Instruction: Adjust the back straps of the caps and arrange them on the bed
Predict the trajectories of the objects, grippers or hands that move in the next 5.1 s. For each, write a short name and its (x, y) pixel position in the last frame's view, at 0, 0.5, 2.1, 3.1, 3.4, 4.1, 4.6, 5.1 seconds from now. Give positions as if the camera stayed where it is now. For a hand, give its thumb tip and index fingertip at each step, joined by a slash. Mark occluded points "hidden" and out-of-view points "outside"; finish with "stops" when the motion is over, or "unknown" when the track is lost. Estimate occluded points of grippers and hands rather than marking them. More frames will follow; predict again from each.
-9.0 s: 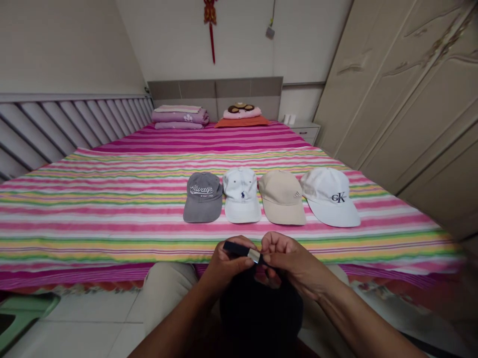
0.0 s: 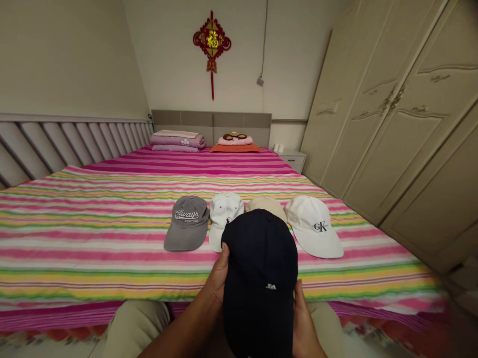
dark navy cap: (261, 276) (279, 266) (403, 240) (365, 218) (357, 214) (341, 210) stops
beige cap: (267, 206) (267, 206) (267, 206) (267, 206) (267, 206) (269, 223) (258, 221) (258, 224)
left hand: (228, 243)/(257, 246) (233, 235)/(253, 228) (256, 252)/(270, 253) (262, 262)/(270, 258) (261, 260)/(270, 258) (224, 246)/(223, 249) (218, 246)/(214, 247) (196, 256)/(196, 256)
right hand: (293, 280)/(270, 281) (313, 307)/(305, 293) (452, 294)/(451, 273) unknown

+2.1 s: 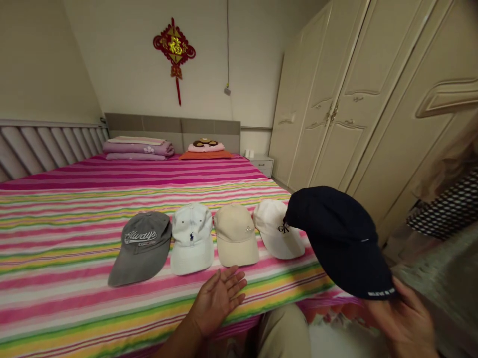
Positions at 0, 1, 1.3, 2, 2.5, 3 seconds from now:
dark navy cap: (340, 239) (315, 219) (310, 215) (283, 221) stops
beige cap: (236, 235) (236, 235) (236, 235) (236, 236) (226, 232) (227, 235)
left hand: (221, 270)/(235, 268) (230, 278)/(238, 271) (228, 277)/(238, 271) (188, 268)/(186, 272) (180, 269)/(175, 272) (151, 287)/(151, 287)

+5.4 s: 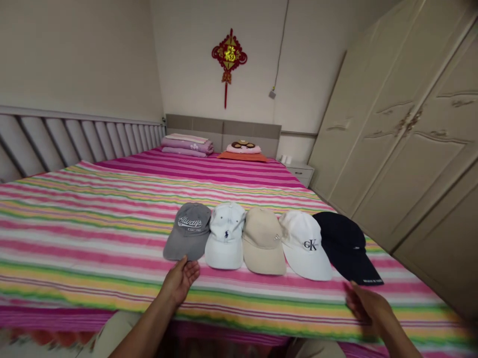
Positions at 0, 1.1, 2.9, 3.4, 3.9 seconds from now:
left hand: (188, 258)/(190, 262) (180, 262)/(180, 265) (180, 265)/(180, 268) (199, 316)/(204, 322) (189, 302)/(190, 299)
right hand: (342, 281)/(352, 292) (302, 278)/(305, 282) (263, 263)/(260, 273) unknown

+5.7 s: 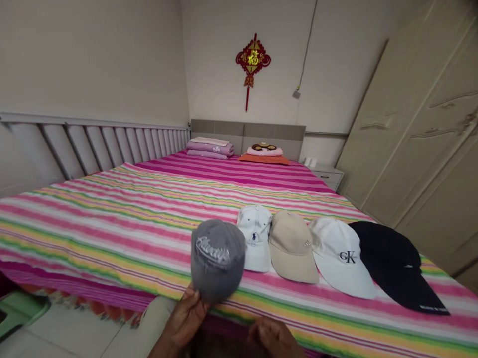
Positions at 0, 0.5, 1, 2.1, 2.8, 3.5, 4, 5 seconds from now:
gray cap with white lettering: (217, 259) (265, 322) (262, 353) outside outside outside outside (270, 355)
left hand: (203, 288)/(201, 271) (212, 304)/(226, 320) (249, 304)/(254, 293) (264, 321)/(262, 328) (266, 316)/(261, 325) (262, 311)/(254, 316) (256, 313)/(254, 313) (243, 290)/(251, 278)
right hand: (258, 326)/(250, 343) (302, 310)/(275, 297) (321, 326)/(275, 299) (279, 304)/(278, 322) (276, 310)/(269, 316) (272, 324)/(261, 310) (272, 312)/(273, 331) (295, 314)/(283, 300)

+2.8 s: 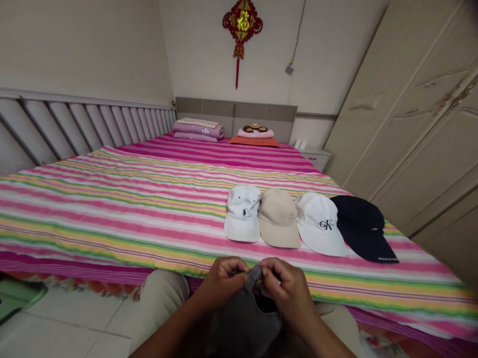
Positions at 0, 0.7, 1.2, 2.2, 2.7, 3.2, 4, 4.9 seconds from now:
gray cap with white lettering: (245, 316) (244, 314) (247, 313) (254, 297) (252, 283) (185, 205) (169, 215) (170, 215)
white cap with polo logo: (243, 212) (243, 212) (243, 212) (243, 212) (243, 212) (243, 212) (241, 211) (234, 275)
left hand: (252, 273)/(248, 280) (249, 269)/(242, 274) (244, 271)/(243, 272) (233, 255)/(241, 246) (215, 298)/(224, 282) (159, 211)/(162, 198) (143, 224)/(140, 224) unknown
right hand: (262, 267)/(256, 273) (257, 277)/(248, 268) (258, 268)/(259, 283) (277, 268)/(268, 258) (286, 240)/(283, 236) (274, 253)/(274, 252) (254, 235)/(255, 234) (275, 294)/(258, 292)

